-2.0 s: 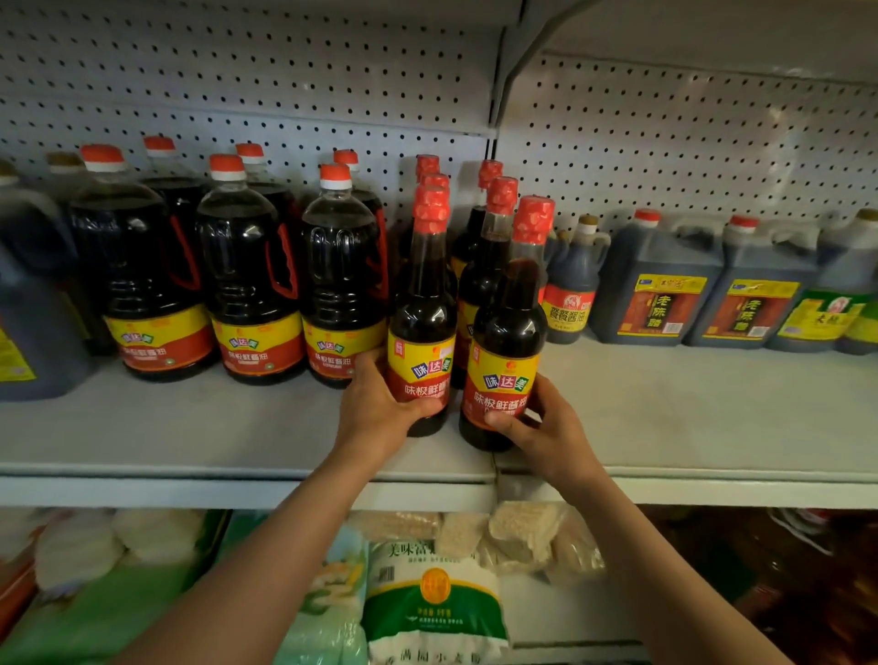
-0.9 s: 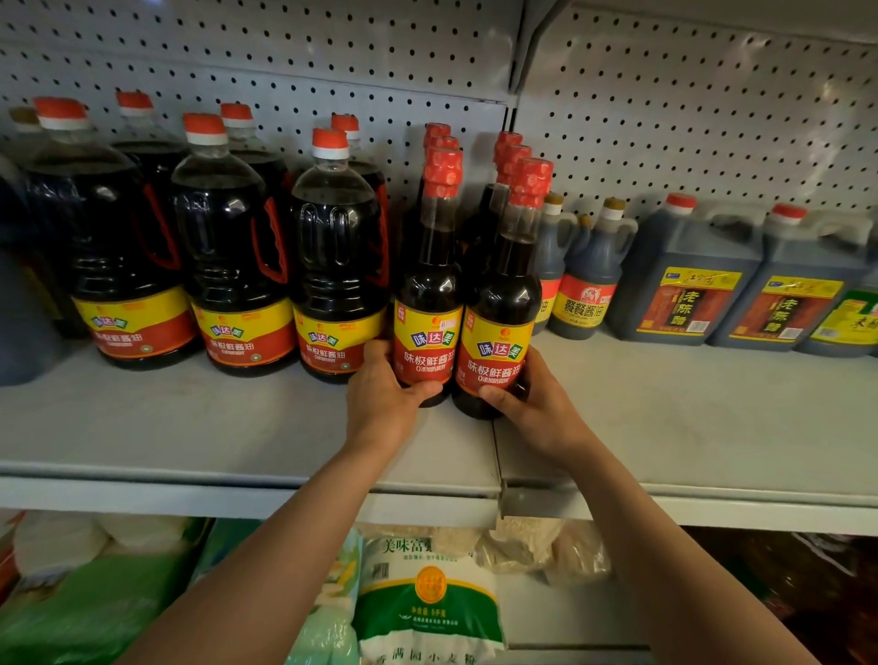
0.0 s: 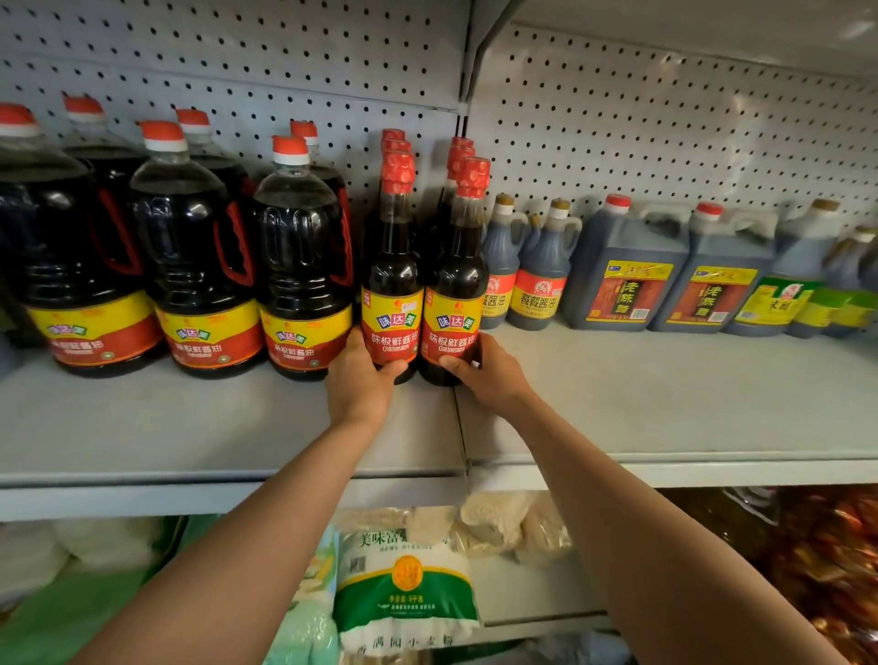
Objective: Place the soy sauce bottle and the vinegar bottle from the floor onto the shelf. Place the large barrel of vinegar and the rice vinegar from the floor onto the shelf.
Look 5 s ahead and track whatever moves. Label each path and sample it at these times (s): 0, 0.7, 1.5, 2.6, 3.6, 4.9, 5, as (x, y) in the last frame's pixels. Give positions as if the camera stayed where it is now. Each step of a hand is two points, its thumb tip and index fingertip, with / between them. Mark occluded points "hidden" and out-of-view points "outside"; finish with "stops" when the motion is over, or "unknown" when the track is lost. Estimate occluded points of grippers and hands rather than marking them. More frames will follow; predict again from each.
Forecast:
left hand: (410, 360)/(373, 332) (458, 610)/(437, 531) outside outside outside outside outside
right hand: (441, 356)/(464, 333) (540, 613)/(583, 576) outside outside outside outside outside

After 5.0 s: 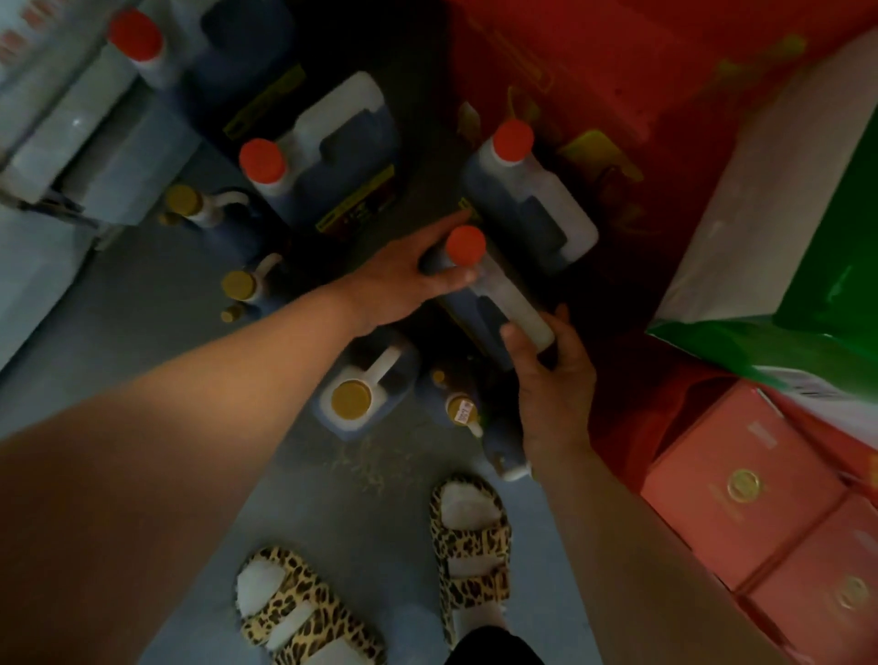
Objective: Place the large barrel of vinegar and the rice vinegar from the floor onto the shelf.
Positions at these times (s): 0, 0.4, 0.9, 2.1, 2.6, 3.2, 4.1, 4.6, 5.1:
large red-capped vinegar jug: (490, 299) (489, 295) (453, 205) hidden hidden hidden hidden hidden hidden
left hand: (472, 274)/(468, 217) (479, 242)/(468, 217) outside unknown
right hand: (500, 326)/(520, 309) (519, 310)/(546, 286) (572, 114)/(618, 116) unknown

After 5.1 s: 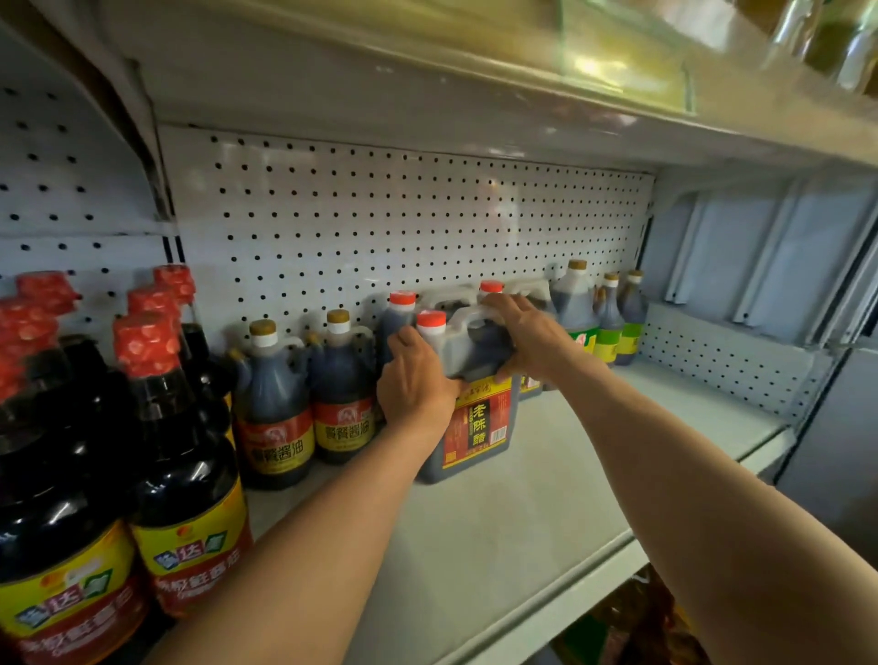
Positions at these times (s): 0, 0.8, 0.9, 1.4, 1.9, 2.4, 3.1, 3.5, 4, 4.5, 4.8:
large red-capped vinegar jug: (466, 398) (472, 426) stops
left hand: (464, 378)/(412, 337) (547, 565)/(480, 495) (576, 664)/(510, 585) outside outside outside outside outside outside outside outside
right hand: (503, 391)/(485, 306) (655, 582)/(649, 464) outside/(697, 548) outside outside outside outside outside outside outside outside

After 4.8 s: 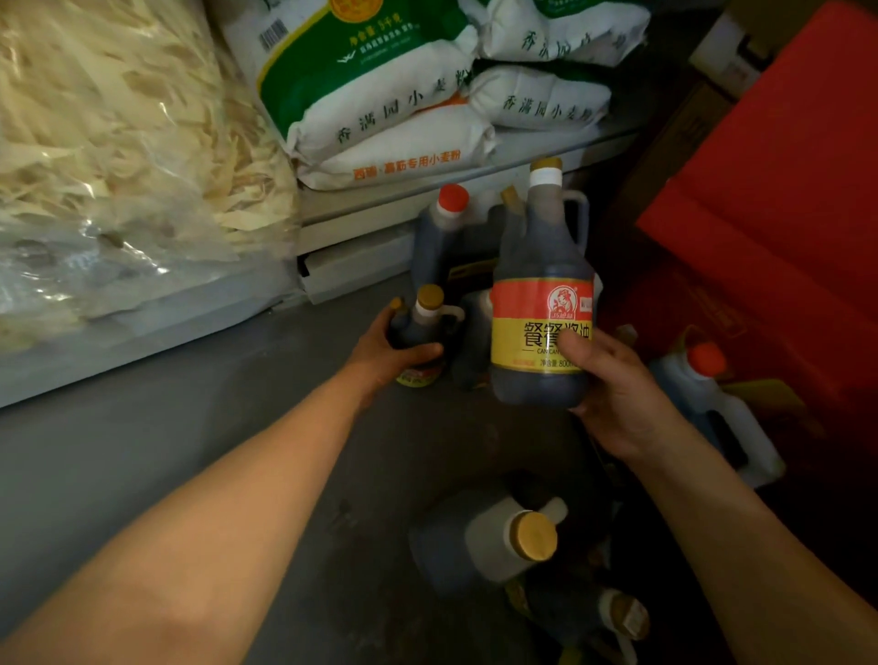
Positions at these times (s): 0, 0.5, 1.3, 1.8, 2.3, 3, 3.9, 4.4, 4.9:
small spouted soy sauce bottle: (542, 302) (531, 282) hidden hidden hidden hidden hidden hidden hidden
small spouted soy sauce bottle: (421, 337) (406, 347) hidden hidden hidden hidden hidden hidden hidden
left hand: (445, 349)/(403, 304) (421, 319)/(397, 314) unknown
right hand: (561, 346)/(532, 320) (547, 325)/(522, 308) unknown

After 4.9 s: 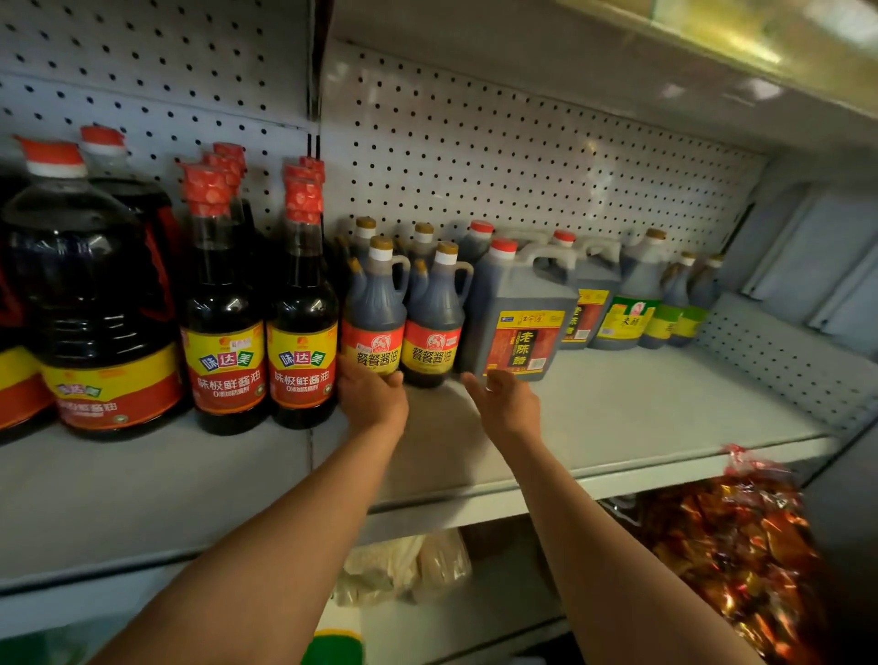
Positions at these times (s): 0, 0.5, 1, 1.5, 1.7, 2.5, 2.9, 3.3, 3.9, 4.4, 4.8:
left hand: (400, 373)/(338, 353) (523, 594)/(493, 536) outside outside outside outside outside outside outside outside outside/(634, 531)
right hand: (465, 374)/(478, 388) (608, 646)/(644, 585) outside outside outside outside outside outside outside outside outside/(791, 630)

